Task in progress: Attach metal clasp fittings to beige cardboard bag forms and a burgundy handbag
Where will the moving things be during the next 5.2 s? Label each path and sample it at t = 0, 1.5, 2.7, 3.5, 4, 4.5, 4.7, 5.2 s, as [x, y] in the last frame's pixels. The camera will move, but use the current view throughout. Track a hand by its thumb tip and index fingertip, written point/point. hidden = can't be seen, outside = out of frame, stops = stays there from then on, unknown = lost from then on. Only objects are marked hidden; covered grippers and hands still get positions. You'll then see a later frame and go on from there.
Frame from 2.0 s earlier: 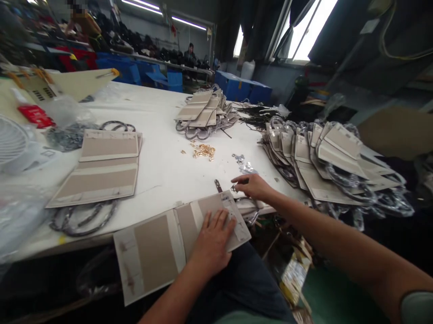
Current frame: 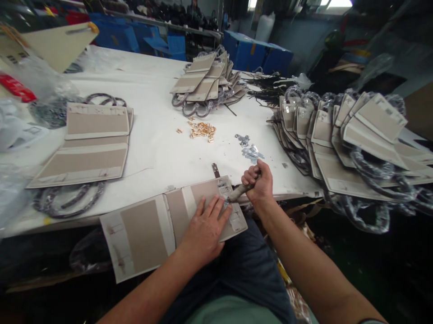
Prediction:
burgundy handbag panel with beige backing: [173, 225] [171, 230] outside [268, 233] [248, 215] [252, 209] stops
tape-wrapped hand tool: [244, 188] [233, 197] [358, 271] hidden hidden [227, 190] [220, 193] [197, 189]
right hand: [258, 158]/[258, 172] [226, 173]/[232, 194] [309, 284]/[293, 260] [217, 206]/[217, 199] [204, 187]/[205, 180] [241, 165]/[242, 183] [225, 171]/[228, 191] [175, 186]/[194, 200]

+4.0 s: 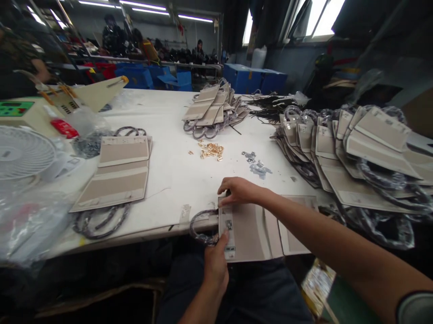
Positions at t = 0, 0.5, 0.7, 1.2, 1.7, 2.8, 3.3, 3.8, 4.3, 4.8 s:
burgundy handbag panel with beige backing: [264, 230] [268, 224] [268, 222] [269, 225] [269, 226] [272, 227] [271, 226] [272, 226] [266, 226] [269, 226]
tape-wrapped hand tool: hidden [242, 206] [236, 209] [216, 206] [231, 209] hidden [259, 214] hidden hidden hidden
left hand: [231, 231]/[230, 230] [231, 224]/[231, 226] [231, 223]/[231, 226] [231, 225]/[229, 227] [231, 225]/[231, 226] [227, 215]/[225, 201] stops
right hand: [220, 204]/[220, 197] [253, 182]/[255, 198] [239, 189]/[243, 207] [198, 204]/[213, 216] [225, 192]/[229, 211] [232, 199]/[235, 200] [234, 199]/[232, 201] [231, 201]/[230, 199] [264, 168]/[262, 167] [261, 166]/[258, 167]

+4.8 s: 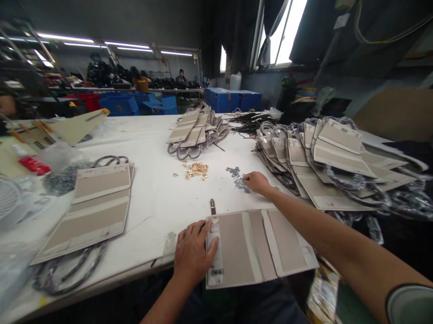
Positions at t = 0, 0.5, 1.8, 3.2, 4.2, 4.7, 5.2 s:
tape-wrapped hand tool: hidden [247, 228] [242, 196] [230, 208] [209, 203] [217, 207] [207, 207]
small silver backing plate: [244, 181] [215, 223] [216, 225] [217, 221] [214, 222] stops
left hand: [213, 238]/[212, 221] [214, 241]/[212, 224] [214, 241]/[214, 224] [215, 220]/[210, 224] unknown
right hand: [245, 182]/[242, 183] [218, 226]/[221, 229] [230, 201]/[230, 195] [218, 213]/[218, 214] [199, 196]/[209, 210] [206, 195]/[214, 210] [195, 206]/[206, 217]

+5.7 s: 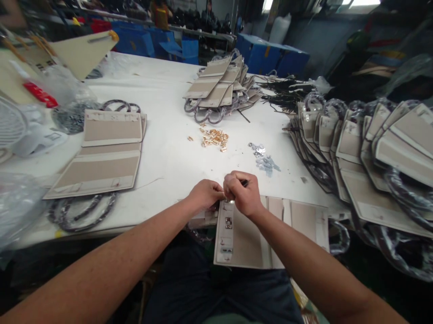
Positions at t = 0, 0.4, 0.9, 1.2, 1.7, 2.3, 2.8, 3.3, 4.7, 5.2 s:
burgundy handbag panel with beige backing: [268, 232] [269, 235] [283, 254] outside hidden outside outside outside [222, 221] [221, 213]
tape-wrapped hand tool: [237, 188] [254, 191] [259, 313] hidden hidden hidden hidden hidden [268, 203] [223, 159]
small silver backing plate: [229, 202] [229, 202] [231, 212] hidden hidden hidden hidden hidden hidden hidden
left hand: [227, 197]/[223, 199] [229, 195]/[224, 197] [232, 207]/[222, 205] [204, 247]/[192, 241] unknown
right hand: [229, 173]/[236, 193] [239, 180]/[245, 201] [246, 306]/[232, 282] unknown

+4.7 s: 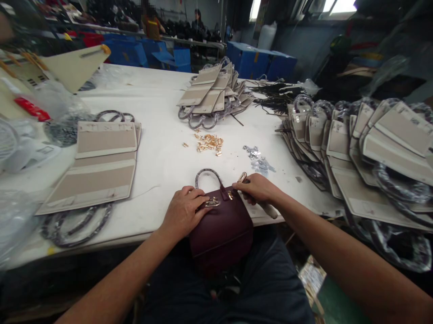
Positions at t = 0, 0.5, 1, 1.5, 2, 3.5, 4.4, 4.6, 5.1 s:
burgundy handbag panel with beige backing: [221, 227] [220, 219] [217, 215] [218, 216] [216, 211] [213, 221] [221, 213] stops
tape-wrapped hand tool: [264, 205] [217, 165] [203, 181] [204, 181] [203, 178] [228, 208] [223, 174] [213, 173] [207, 176]
left hand: [209, 206]/[210, 199] [205, 207]/[208, 204] [202, 207]/[207, 203] [200, 204]/[208, 201] [197, 205]/[206, 199] [197, 204]/[207, 198] [203, 207]/[210, 201] [209, 209]/[211, 202] [208, 208]/[212, 202]
right hand: [232, 185]/[243, 194] [213, 124]/[211, 139] [185, 152]/[191, 162] [186, 153]/[194, 164] [189, 150]/[196, 164] [207, 178]/[215, 191] [217, 146]/[218, 154] [208, 143]/[210, 153] [193, 145]/[196, 157]

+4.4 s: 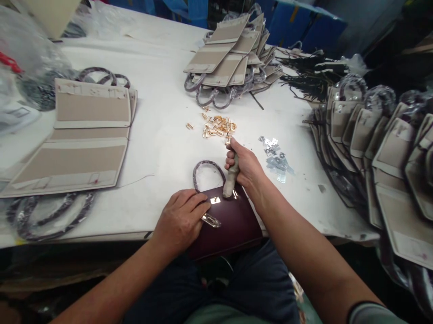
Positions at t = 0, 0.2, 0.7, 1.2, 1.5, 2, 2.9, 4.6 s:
tape-wrapped hand tool: [232, 174] [219, 171] [211, 175] [207, 180] [207, 181] stops
left hand: [202, 212]/[211, 205] [209, 215]/[213, 206] [208, 214]/[213, 207] [196, 192]/[198, 189] [198, 189]/[190, 176] [197, 185]/[193, 187] [196, 176]/[193, 170] [194, 173]/[200, 169]
right hand: [229, 136]/[229, 146] [218, 130]/[218, 143] [198, 132]/[199, 148] [187, 139]/[195, 156] [189, 137]/[194, 155] [193, 138]/[198, 154] [188, 139]/[197, 156] [187, 141]/[197, 158]

